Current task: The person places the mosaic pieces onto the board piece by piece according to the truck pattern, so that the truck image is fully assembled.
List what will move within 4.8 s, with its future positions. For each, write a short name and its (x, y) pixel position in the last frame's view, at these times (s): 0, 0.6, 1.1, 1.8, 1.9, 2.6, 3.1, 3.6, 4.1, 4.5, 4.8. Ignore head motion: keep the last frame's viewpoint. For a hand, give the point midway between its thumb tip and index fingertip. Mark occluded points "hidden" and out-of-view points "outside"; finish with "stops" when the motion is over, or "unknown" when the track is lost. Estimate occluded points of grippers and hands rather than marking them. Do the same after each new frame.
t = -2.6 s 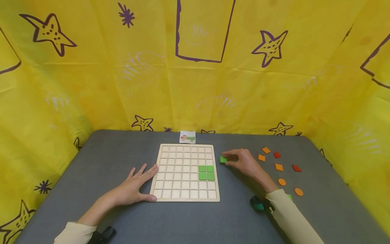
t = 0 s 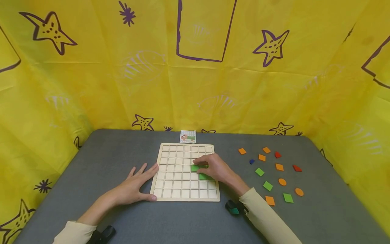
right hand: (192, 170) (193, 169) (195, 168) (212, 164) (215, 164) (236, 166) (250, 169) (258, 171) (259, 173) (257, 172) (253, 169)

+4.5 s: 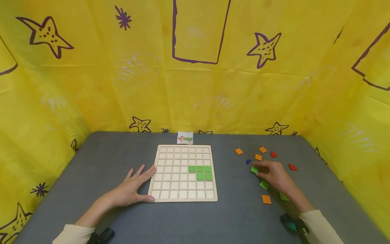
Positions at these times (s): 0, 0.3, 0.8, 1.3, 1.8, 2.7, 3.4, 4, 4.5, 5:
green square tile: (254, 170) (250, 167) (240, 164) (229, 163) (217, 164) (197, 164) (185, 167) stops
right hand: (254, 171) (249, 169) (239, 166) (229, 164) (215, 165) (194, 166) (182, 169) stops

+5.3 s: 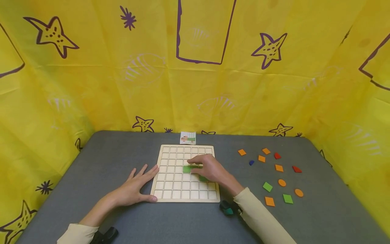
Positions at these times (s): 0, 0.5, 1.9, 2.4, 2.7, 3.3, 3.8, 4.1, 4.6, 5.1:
green square tile: (268, 186) (268, 186) (268, 186) (268, 186) (268, 186) (268, 186) (264, 185) (260, 182) (252, 178) (243, 174)
right hand: (187, 169) (196, 167) (238, 168) (252, 175) (262, 181) (265, 187) (262, 186) (259, 184) (251, 179) (241, 175)

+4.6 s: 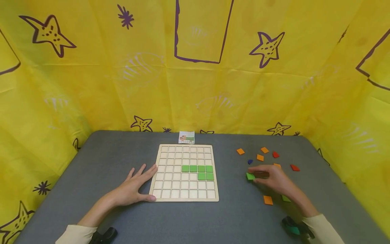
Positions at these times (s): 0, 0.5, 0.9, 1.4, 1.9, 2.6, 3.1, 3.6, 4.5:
green square tile: (250, 176) (241, 173) (233, 173) (223, 171) (212, 171) (204, 169) (195, 174) stops
right hand: (249, 178) (240, 174) (231, 174) (221, 173) (210, 172) (201, 171) (192, 176) (190, 178) (195, 175)

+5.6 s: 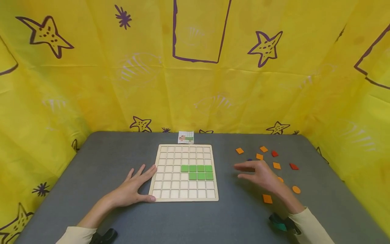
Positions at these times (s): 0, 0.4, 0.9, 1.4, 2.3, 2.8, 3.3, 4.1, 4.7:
green square tile: (285, 196) (285, 196) (285, 196) (285, 196) (285, 195) (280, 193) (268, 186) (249, 175) (230, 174)
right hand: (234, 174) (251, 177) (273, 184) (283, 194) (284, 197) (280, 195) (268, 188) (248, 177) (230, 176)

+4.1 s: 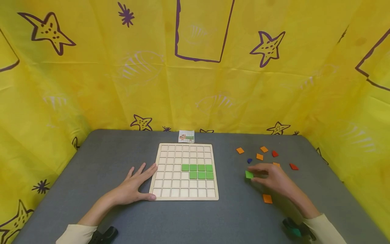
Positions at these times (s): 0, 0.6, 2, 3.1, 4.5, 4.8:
green square tile: (249, 175) (231, 173) (196, 172) (185, 175) stops
right hand: (248, 177) (230, 176) (192, 174) (182, 176) (192, 175) (204, 174)

